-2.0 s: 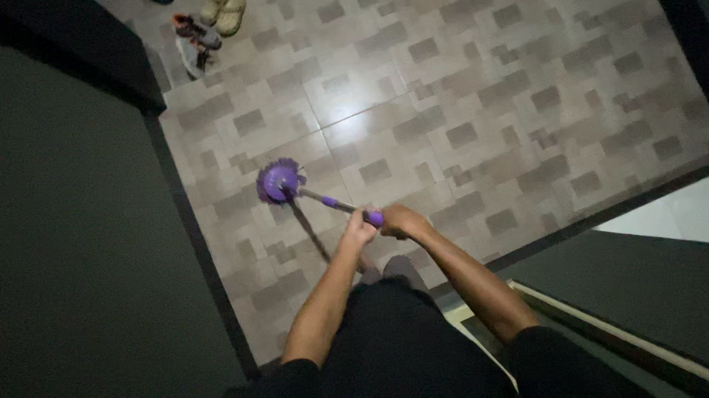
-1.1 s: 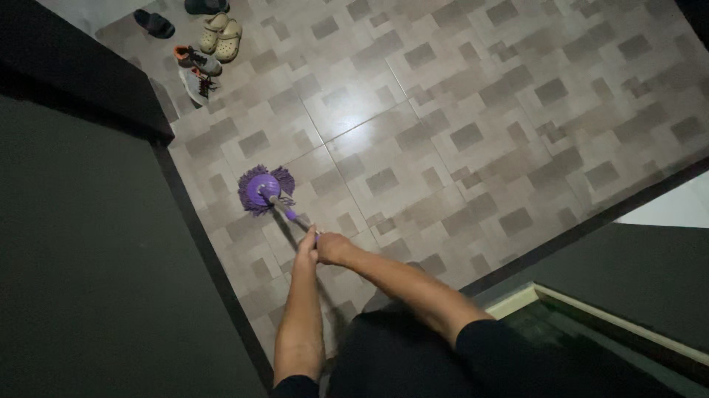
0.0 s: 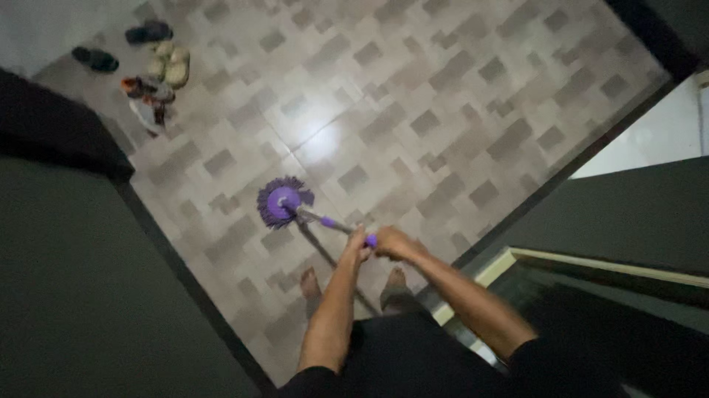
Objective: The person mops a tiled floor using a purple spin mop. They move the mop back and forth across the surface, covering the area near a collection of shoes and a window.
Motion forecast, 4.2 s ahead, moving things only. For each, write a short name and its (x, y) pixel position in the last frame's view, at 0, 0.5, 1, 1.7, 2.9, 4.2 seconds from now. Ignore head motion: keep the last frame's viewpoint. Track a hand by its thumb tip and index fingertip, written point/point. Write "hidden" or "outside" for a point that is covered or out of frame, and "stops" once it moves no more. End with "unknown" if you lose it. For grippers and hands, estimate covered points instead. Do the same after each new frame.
purple spin mop: (287, 206) (206, 182) (238, 202) (219, 183) (234, 235) (207, 218)
left hand: (367, 220)/(370, 220) (254, 208)/(269, 216) (332, 225)/(342, 228) (285, 225)/(293, 230) (308, 270)/(314, 276) (290, 266)/(297, 271)
right hand: (378, 251)/(383, 250) (268, 241)/(273, 240) (335, 258)/(344, 255) (278, 256)/(283, 256) (300, 318)/(306, 318) (275, 307)/(280, 304)

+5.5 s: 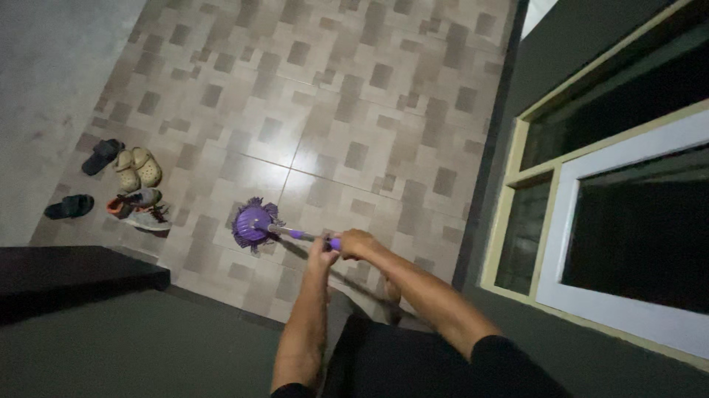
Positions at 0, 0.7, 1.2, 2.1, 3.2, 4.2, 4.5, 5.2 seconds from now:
purple spin mop: (259, 226) (333, 247) (279, 231) (323, 253) (266, 222) (298, 225) (255, 209) (324, 241)
left hand: (343, 245)/(336, 226) (414, 259)/(423, 260) (349, 251)/(360, 252) (411, 256)/(423, 257) (336, 245)/(349, 251) (363, 247)/(373, 251) (302, 236)/(313, 240) (392, 245)/(403, 250)
right hand: (347, 256)/(345, 251) (437, 293)/(439, 291) (350, 284)/(357, 274) (432, 293)/(438, 290) (335, 282)/(341, 277) (370, 281)/(377, 277) (299, 273)/(310, 265) (403, 283)/(411, 280)

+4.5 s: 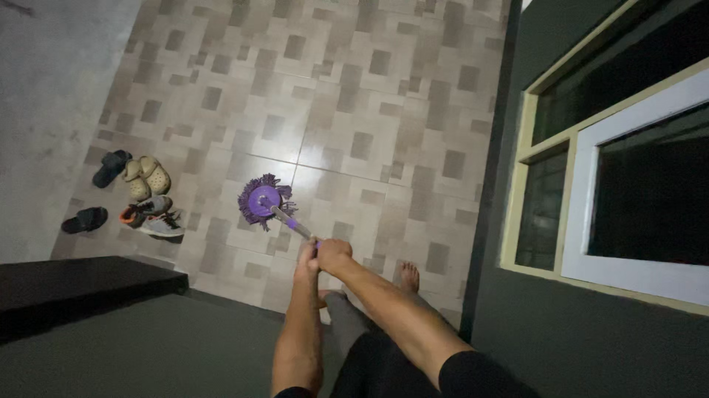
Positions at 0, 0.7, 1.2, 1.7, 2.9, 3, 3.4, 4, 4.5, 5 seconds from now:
purple spin mop: (267, 202) (340, 228) (345, 228) (275, 205) (329, 232) (316, 228) (259, 221) (310, 231) (328, 239) (249, 221)
left hand: (317, 226)/(328, 229) (409, 227)/(420, 231) (408, 230)/(425, 232) (334, 219)/(345, 224) (403, 233)/(415, 238) (387, 234)/(401, 238) (303, 225)/(321, 228) (394, 223)/(404, 223) (414, 238)/(427, 240) (305, 234)/(312, 235)
right hand: (318, 263)/(328, 254) (425, 263)/(433, 260) (429, 260)/(434, 259) (339, 255)/(346, 247) (429, 263)/(434, 260) (411, 263)/(416, 260) (313, 259)/(318, 249) (416, 252)/(420, 252) (431, 267)/(439, 264) (311, 262)/(318, 260)

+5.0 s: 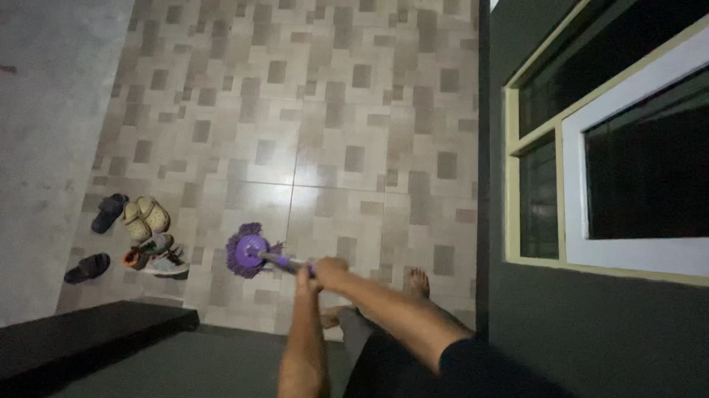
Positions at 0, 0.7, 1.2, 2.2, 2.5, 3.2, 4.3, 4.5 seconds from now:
purple spin mop: (255, 251) (339, 252) (331, 251) (345, 240) (378, 237) (300, 201) (319, 210) (297, 198)
left hand: (311, 256)/(318, 256) (412, 234)/(422, 235) (409, 243)/(415, 244) (418, 224)/(426, 226) (449, 228)/(456, 229) (357, 220)/(361, 224) (388, 238)/(395, 243) (356, 229)/(362, 232)
right hand: (320, 283)/(327, 280) (435, 259)/(440, 256) (417, 258)/(428, 264) (432, 256)/(442, 251) (468, 255)/(476, 256) (361, 249)/(362, 247) (395, 275)/(400, 268) (358, 259)/(360, 254)

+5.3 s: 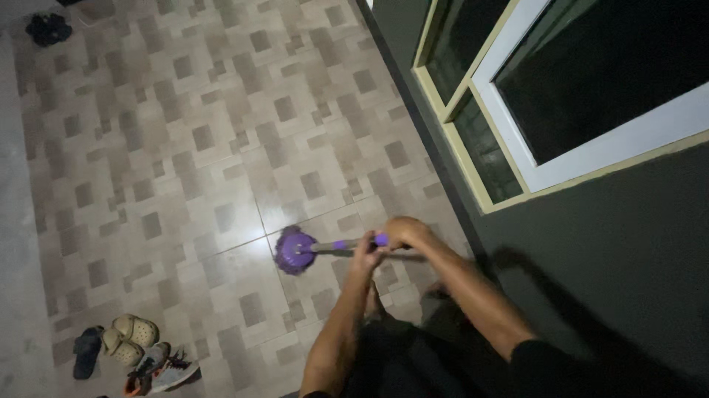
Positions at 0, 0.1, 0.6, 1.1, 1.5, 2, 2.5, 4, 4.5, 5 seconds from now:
purple spin mop: (300, 249) (318, 249) (315, 245) (256, 241) (311, 241) (360, 246) (314, 223) (390, 252) (340, 253) (255, 284)
left hand: (381, 231)/(378, 220) (394, 224)/(403, 226) (403, 231)/(408, 234) (321, 245)/(327, 248) (382, 225)/(385, 220) (425, 233)/(436, 234) (388, 239)/(400, 245) (382, 221)/(381, 221) (388, 230)/(385, 226) (323, 267)/(319, 265)
right hand: (390, 252)/(399, 247) (409, 249)/(418, 243) (419, 265)/(425, 262) (328, 276)/(325, 268) (395, 250)/(404, 246) (437, 266)/(449, 261) (401, 278)/(395, 257) (354, 199)/(359, 210) (391, 202)/(385, 221) (320, 252)/(326, 266)

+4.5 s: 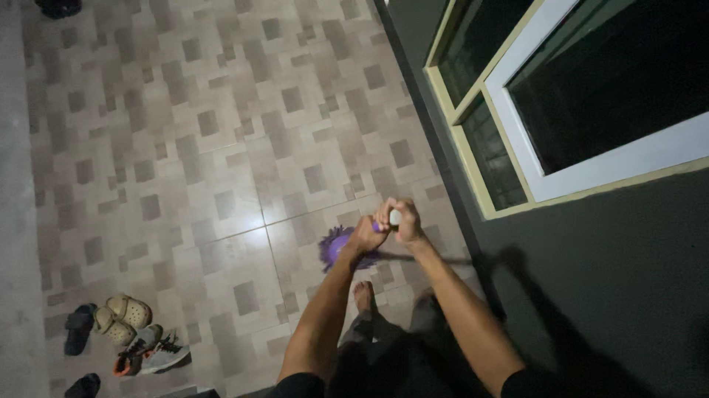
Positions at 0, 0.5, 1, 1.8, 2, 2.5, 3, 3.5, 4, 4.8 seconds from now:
purple spin mop: (340, 248) (252, 271) (349, 259) (383, 260) (315, 269) (257, 291) (350, 262) (447, 222) (414, 233) (279, 263)
left hand: (390, 228)/(388, 224) (321, 260)/(318, 258) (353, 222)/(350, 213) (394, 231)/(392, 226) (372, 246)/(365, 245) (321, 255)/(311, 249) (350, 215)/(349, 207) (420, 210)/(415, 201) (433, 203)/(432, 189) (338, 224)/(331, 220)
right hand: (395, 200)/(388, 220) (320, 245)/(325, 260) (315, 205)/(336, 225) (370, 212)/(380, 228) (366, 223)/(373, 235) (317, 243)/(316, 255) (317, 202)/(328, 219) (370, 211)/(383, 221) (431, 168)/(426, 188) (335, 198)/(338, 219)

